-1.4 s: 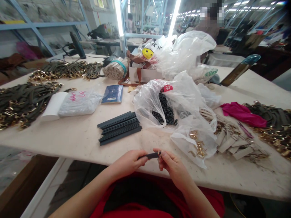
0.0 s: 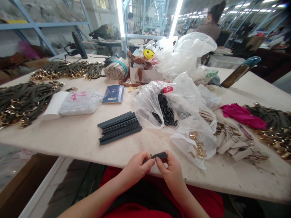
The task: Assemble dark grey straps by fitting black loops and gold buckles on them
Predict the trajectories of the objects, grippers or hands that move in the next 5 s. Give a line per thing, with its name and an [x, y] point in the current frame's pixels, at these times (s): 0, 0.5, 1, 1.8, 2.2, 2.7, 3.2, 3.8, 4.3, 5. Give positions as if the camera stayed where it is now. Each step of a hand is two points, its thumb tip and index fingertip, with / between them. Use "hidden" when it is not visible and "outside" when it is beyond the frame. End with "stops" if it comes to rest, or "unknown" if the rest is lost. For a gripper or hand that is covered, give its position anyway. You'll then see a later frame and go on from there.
dark grey strap: [157, 157] [155, 151] [154, 150] [148, 139] [145, 150] [150, 153] [146, 156] [151, 167] [152, 168] [142, 149]
gold buckle: [151, 156] [150, 152] [149, 148] hidden hidden [150, 150] [156, 156] [164, 166] [163, 167] hidden
small black loop: hidden hidden hidden [159, 132] [152, 147] [154, 153] [154, 159] [155, 168] [154, 167] [154, 148]
left hand: [155, 160]/[149, 165] [154, 155]/[149, 158] [152, 153]/[151, 145] [149, 141]/[148, 145] [151, 150]/[151, 155] [150, 154]/[153, 146] [151, 158]/[147, 154] [152, 175]/[157, 169] [152, 171]/[155, 173] [129, 135]/[131, 135]
right hand: [157, 158]/[158, 160] [153, 153]/[156, 155] [155, 153]/[153, 157] [160, 131]/[160, 134] [153, 147]/[152, 145] [164, 147]/[156, 153] [154, 158]/[157, 161] [157, 166]/[155, 167] [155, 166]/[154, 168] [158, 145]/[157, 145]

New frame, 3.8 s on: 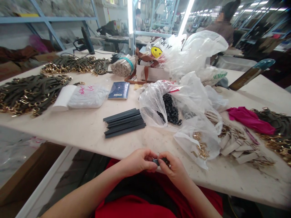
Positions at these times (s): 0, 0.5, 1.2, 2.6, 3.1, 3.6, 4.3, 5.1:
dark grey strap: [155, 161] [155, 162] [145, 144] stops
gold buckle: [166, 162] [166, 163] hidden [166, 144] stops
small black loop: [158, 162] [157, 162] [157, 144] [162, 144] [162, 144] hidden hidden hidden
dark grey strap: hidden hidden [117, 134] [152, 161] [145, 158] [157, 141] [156, 142] [146, 164]
small black loop: hidden hidden hidden [176, 121] [176, 123] [164, 136] [160, 139] [164, 144]
left hand: [155, 169]/[160, 163] [155, 165]/[157, 167] [134, 130]/[135, 131] [152, 143]/[152, 143] [158, 143]/[153, 148] [157, 144]/[158, 144] [156, 144]/[153, 147] [156, 158]/[159, 144]
right hand: [160, 161]/[158, 162] [158, 161]/[157, 163] [161, 142]/[160, 142] [177, 123]/[176, 121] [175, 123]/[177, 127] [166, 133]/[161, 133] [163, 137]/[159, 138] [165, 141]/[165, 147]

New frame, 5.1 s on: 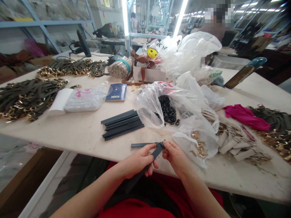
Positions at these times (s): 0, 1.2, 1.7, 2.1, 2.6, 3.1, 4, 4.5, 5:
dark grey strap: [145, 166] [151, 162] [150, 168] [159, 143] [152, 138] [154, 140] [156, 151] [159, 150] [160, 154]
gold buckle: hidden hidden hidden [183, 139] [159, 146] [160, 143] [163, 148] [154, 151] [154, 154]
left hand: [154, 159]/[158, 145] [160, 153]/[162, 150] [158, 158]/[160, 156] [161, 148]/[159, 154] [157, 143]/[157, 144] [153, 144]/[153, 152] [154, 155]/[157, 154] [157, 156]/[156, 161] [157, 160]/[155, 163]
right hand: [163, 142]/[163, 148] [194, 137]/[194, 137] [198, 138]/[194, 138] [185, 138]/[182, 134] [158, 150]/[158, 136] [162, 144]/[161, 141] [165, 148]/[163, 146] [160, 151]/[158, 155] [159, 154]/[160, 156]

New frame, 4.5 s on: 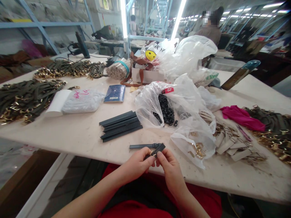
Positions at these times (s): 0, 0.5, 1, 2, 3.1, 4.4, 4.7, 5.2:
dark grey strap: [157, 151] [158, 156] [154, 148] [152, 140] [154, 150] [154, 162] [155, 164] [155, 167]
small black loop: hidden hidden hidden hidden hidden [155, 162] [156, 165] [157, 168]
gold buckle: [152, 153] [153, 156] [152, 149] hidden [151, 148] [165, 164] [168, 163] hidden
small black loop: hidden hidden hidden [160, 137] [155, 150] hidden [164, 161] hidden
left hand: [156, 157]/[154, 162] [155, 161]/[153, 165] [155, 152]/[157, 147] [151, 143]/[151, 147] [149, 153]/[153, 146] [157, 165]/[156, 162] [157, 168]/[157, 164] [156, 172]/[158, 169]
right hand: [158, 153]/[156, 156] [157, 155]/[158, 157] [168, 131]/[162, 138] [161, 135]/[160, 140] [165, 144]/[156, 150] [158, 159]/[155, 160] [157, 163]/[156, 162] [160, 166]/[157, 167]

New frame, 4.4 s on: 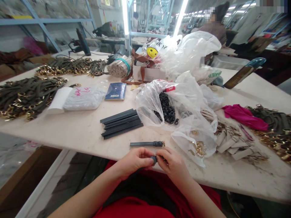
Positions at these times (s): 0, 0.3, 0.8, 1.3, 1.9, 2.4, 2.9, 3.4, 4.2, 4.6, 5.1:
dark grey strap: [154, 159] [155, 161] [155, 164] [154, 164] [145, 135] [145, 136] [144, 138] [142, 140] stops
small black loop: [156, 159] [156, 162] [157, 165] [156, 165] hidden hidden hidden hidden hidden hidden hidden
gold buckle: [165, 161] [168, 160] hidden hidden hidden hidden hidden [159, 139] stops
dark grey strap: hidden hidden hidden hidden [112, 136] [112, 136] [140, 155] [149, 162] [150, 143] [146, 159] [145, 169]
small black loop: hidden hidden hidden hidden hidden hidden hidden hidden [169, 125] [164, 138] [160, 142]
left hand: [157, 162]/[156, 160] [157, 165]/[157, 161] [156, 169]/[158, 166] [153, 169]/[153, 175] [135, 131]/[136, 130] [131, 131]/[133, 131] [143, 148]/[146, 147] [156, 148]/[154, 147] [153, 136]/[158, 145] [155, 149]/[158, 151] [155, 157]/[161, 155]
right hand: [159, 156]/[155, 158] [157, 160]/[156, 159] [160, 163]/[156, 164] [157, 164]/[154, 164] [157, 135]/[156, 136] [156, 137]/[155, 136] [164, 138]/[160, 136] [172, 123]/[170, 122] [172, 124]/[166, 123] [166, 133]/[162, 139] [162, 139]/[159, 143]

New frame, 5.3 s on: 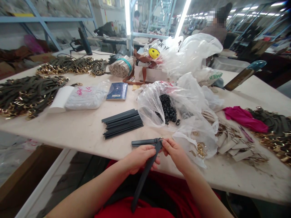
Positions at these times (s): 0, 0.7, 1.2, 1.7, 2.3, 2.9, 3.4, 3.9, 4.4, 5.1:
dark grey strap: [146, 171] [160, 144] [154, 153] [163, 142] [156, 143] [159, 147] [159, 148] [161, 149] [158, 154] [149, 144]
gold buckle: hidden hidden hidden [169, 148] [160, 147] [165, 141] [162, 145] [156, 153] [152, 152] hidden
left hand: [159, 152]/[162, 154] [159, 149]/[158, 142] [165, 148]/[161, 152] [167, 148]/[166, 150] [156, 147]/[154, 153] [157, 150]/[159, 154] [158, 153]/[158, 154] [159, 154]/[155, 158] [155, 155]/[149, 158] [156, 145]/[155, 144]
right hand: [163, 140]/[160, 145] [159, 148]/[156, 147] [198, 133]/[195, 133] [170, 150]/[163, 145] [162, 147]/[161, 144] [168, 143]/[165, 137] [164, 146]/[163, 145] [160, 153]/[158, 153] [159, 156]/[158, 156] [177, 123]/[176, 125]

